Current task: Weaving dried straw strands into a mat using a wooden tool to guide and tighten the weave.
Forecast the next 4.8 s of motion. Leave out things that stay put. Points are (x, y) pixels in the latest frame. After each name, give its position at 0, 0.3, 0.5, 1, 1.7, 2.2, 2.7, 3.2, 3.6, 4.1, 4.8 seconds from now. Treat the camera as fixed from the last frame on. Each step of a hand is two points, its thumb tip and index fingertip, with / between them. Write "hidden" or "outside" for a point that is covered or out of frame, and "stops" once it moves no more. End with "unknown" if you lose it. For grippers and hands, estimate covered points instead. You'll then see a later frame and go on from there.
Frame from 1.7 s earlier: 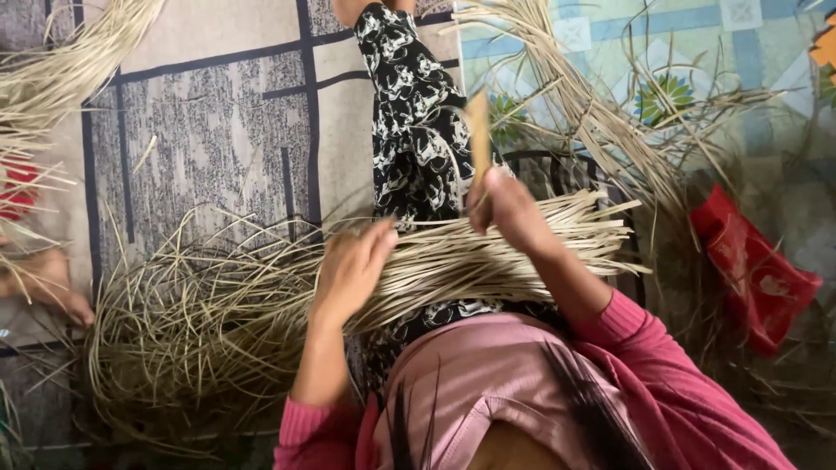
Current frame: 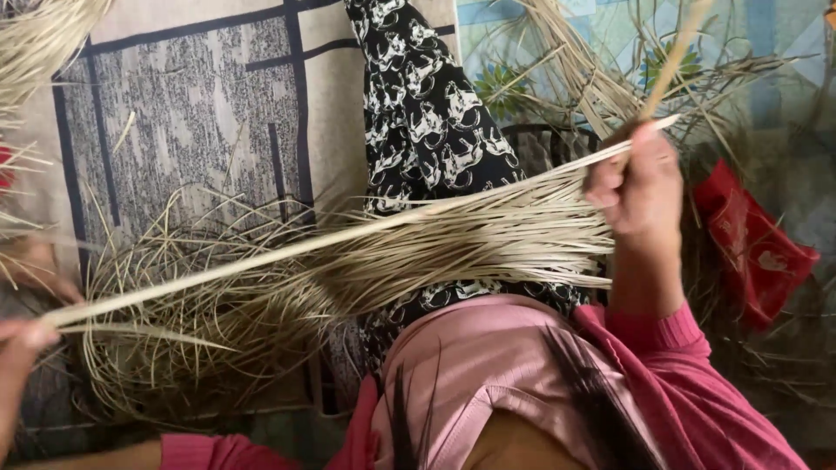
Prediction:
flat wooden stick tool: (671, 65) (536, 107) (549, 105) (466, 155) (810, 112) (671, 112) (656, 144) (782, 146) (614, 135) (624, 160) (680, 154)
long dried straw strand: (353, 232) (411, 197) (450, 199) (480, 200) (389, 160) (496, 201) (382, 257) hidden hidden hidden hidden
left hand: (64, 332)/(65, 329) (293, 225)/(286, 182) (450, 212)/(450, 186) (450, 195)/(454, 204) (359, 211)/(355, 218) (394, 246)/(403, 241) (86, 179)/(96, 153) (468, 210)/(469, 170) (500, 223)/(508, 201) (577, 262)/(569, 277) (550, 259)/(559, 221)
right hand: (649, 126)/(622, 156) (540, 150)/(529, 179) (549, 149)/(532, 178) (485, 181)/(471, 220) (834, 121)/(786, 148) (625, 155)/(622, 159) (614, 187)/(625, 194) (679, 174)/(688, 172) (590, 172)/(595, 176) (587, 221)/(588, 231) (652, 186)/(690, 166)

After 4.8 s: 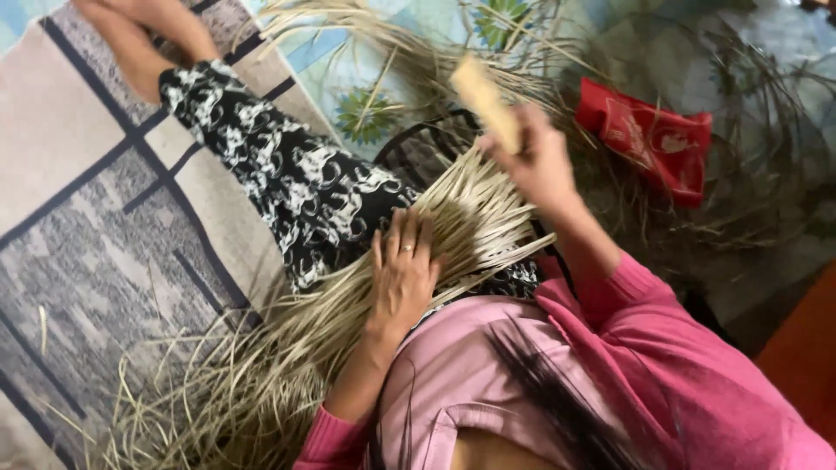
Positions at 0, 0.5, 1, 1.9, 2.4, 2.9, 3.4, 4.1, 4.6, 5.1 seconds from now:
flat wooden stick tool: (490, 108) (516, 52) (556, 39) (456, 99) (470, 17) outside outside (379, 192) (476, 137) (589, 74)
split dried straw strand: hidden hidden hidden hidden hidden hidden outside (377, 215) (427, 159) (479, 100)
left hand: (445, 255)/(432, 218) (453, 266)/(437, 218) (454, 268)/(435, 218) (411, 258)/(397, 225) (410, 255)/(398, 230) (395, 230)/(390, 207) (389, 233)/(383, 204) (388, 239)/(374, 196) (405, 256)/(411, 230) (385, 181)/(369, 137)
right hand: (486, 147)/(504, 114) (499, 100)/(506, 95) (576, 62)/(582, 63) (491, 129)/(491, 104) (478, 53)/(480, 56) (480, 11)/(483, 13) outside/(450, 4) (384, 226)/(372, 212) (761, 81)/(745, 49) (565, 99)/(547, 95)

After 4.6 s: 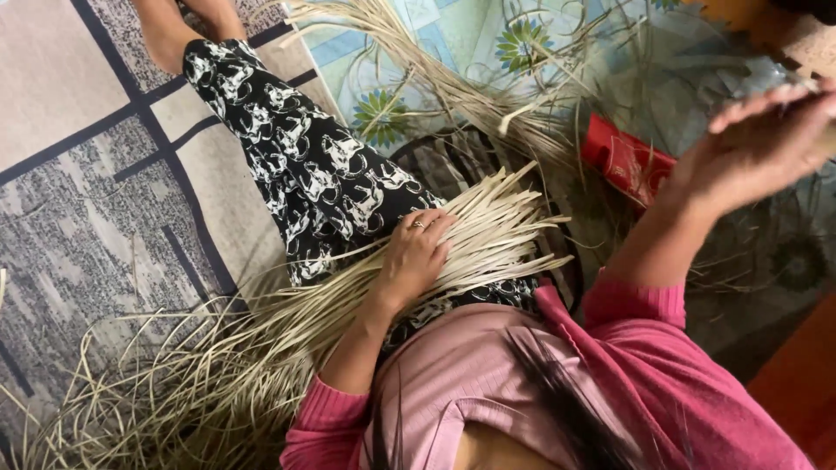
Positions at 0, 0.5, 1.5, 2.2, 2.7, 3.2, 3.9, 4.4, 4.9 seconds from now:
flat wooden stick tool: (554, 129) (664, 89) (684, 68) (741, 11) (464, 108) (382, 165) (350, 167) (417, 88) (383, 131)
split dried straw strand: (500, 144) (555, 99) (484, 84) (342, 144) (177, 153) (386, 151) (401, 168) (416, 173) (394, 128)
left hand: (444, 242)/(454, 217) (447, 162)/(444, 117) (473, 104)/(480, 117) unknown
right hand: (830, 108)/(820, 80) (635, 110)/(622, 102) (647, 104)/(611, 94) outside/(700, 14) (477, 119)/(441, 132) (415, 209)/(413, 215) (379, 206)/(386, 218) (456, 130)/(450, 122) (405, 184)/(410, 166)

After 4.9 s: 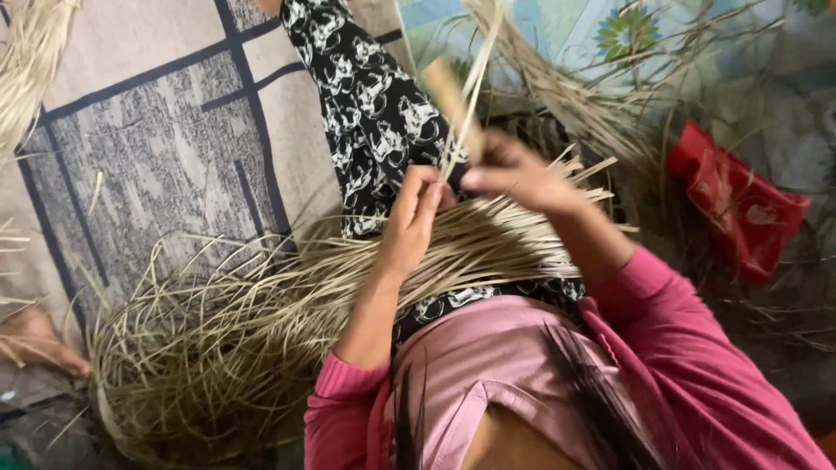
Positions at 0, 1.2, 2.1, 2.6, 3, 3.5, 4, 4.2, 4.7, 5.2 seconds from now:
flat wooden stick tool: (456, 112) (419, 155) (520, 80) (456, 109) (531, 73) (424, 149) (619, 42) (495, 107) (443, 145) (458, 122)
split dried straw strand: (468, 111) (471, 162) (446, 130) (467, 161) (384, 103) (459, 174) (513, 133) (510, 134) (460, 179) (481, 135)
left hand: (439, 185)/(446, 187) (441, 203)/(448, 208) (401, 183)/(407, 190) (410, 197)/(417, 201) (371, 174)/(376, 172) (431, 192)/(432, 186) (390, 200)/(387, 202) (425, 188)/(427, 189) (430, 200)/(431, 197) (423, 195)/(426, 192)
right hand: (468, 171)/(476, 153) (450, 182)/(453, 213) (508, 141)/(514, 150) (481, 151)/(480, 158) (527, 105)/(533, 139) (438, 168)/(451, 199) (634, 51)/(637, 101) (499, 157)/(499, 175) (475, 153)/(500, 187) (478, 156)/(477, 180)

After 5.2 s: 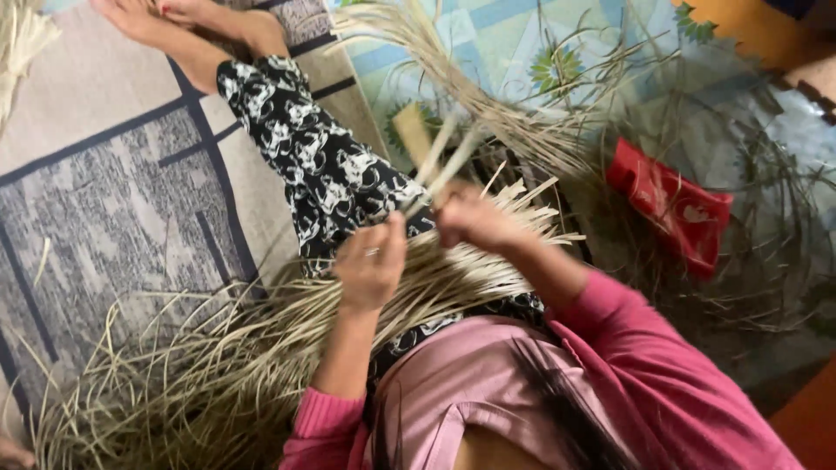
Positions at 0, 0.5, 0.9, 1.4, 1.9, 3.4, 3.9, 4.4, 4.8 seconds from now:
flat wooden stick tool: (421, 151) (432, 140) (454, 141) (379, 191) hidden (387, 186) (389, 192) (390, 198) (467, 105)
split dried straw strand: (444, 163) (434, 198) (434, 134) (404, 226) (375, 226) (407, 201) (461, 190) (434, 170) (441, 218)
left hand: (392, 224)/(395, 220) (382, 245)/(381, 238) (388, 226)/(391, 212) (390, 247)/(393, 233) (358, 247)/(362, 252) (387, 262)/(399, 260) (359, 281)/(366, 281) (398, 258)/(409, 244) (386, 283)/(396, 282)
right hand: (443, 183)/(443, 205) (473, 149)/(483, 179) (463, 194)/(460, 210) (408, 190)/(433, 216) (491, 161)/(497, 175) (414, 214)/(409, 238) (561, 185)/(559, 180) (428, 228)/(429, 234) (490, 142)/(494, 173)

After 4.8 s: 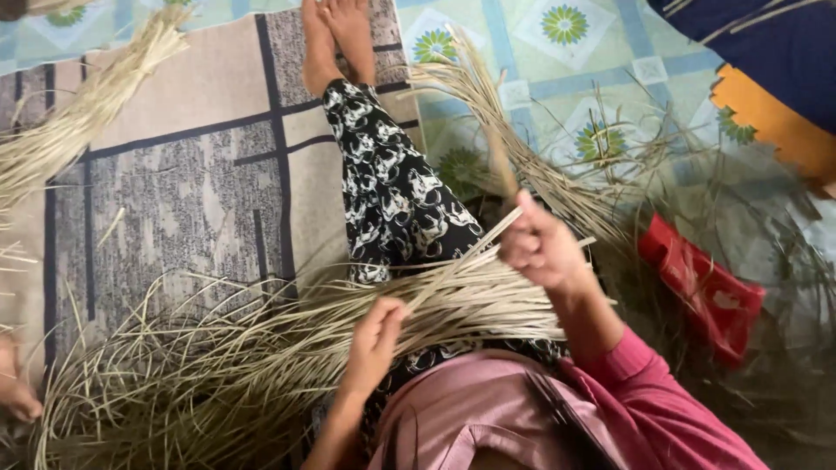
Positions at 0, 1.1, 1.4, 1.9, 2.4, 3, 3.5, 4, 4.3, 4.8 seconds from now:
flat wooden stick tool: (503, 167) (559, 144) (488, 174) (420, 230) (502, 183) (447, 225) (428, 254) (589, 171) (447, 227) (432, 227)
split dried straw strand: (464, 258) (468, 238) (503, 186) (449, 222) (461, 248) (445, 269) (418, 292) (497, 233) (446, 259) (422, 279)
left hand: (400, 312)/(410, 312) (353, 292)/(356, 292) (404, 281)/(410, 284) (432, 276)/(435, 281) (385, 297)/(390, 300) (461, 262)/(462, 258) (429, 280)/(433, 278) (378, 283)/(374, 284) (426, 265)/(430, 269) (412, 284)/(416, 284)
right hand: (518, 200)/(518, 226) (582, 160)/(580, 199) (487, 223)/(489, 231) (435, 259)/(437, 284) (529, 197)/(533, 220) (459, 255)/(452, 273) (448, 261)/(456, 287) (603, 180)/(599, 206) (452, 267)/(459, 277) (455, 246)/(475, 279)

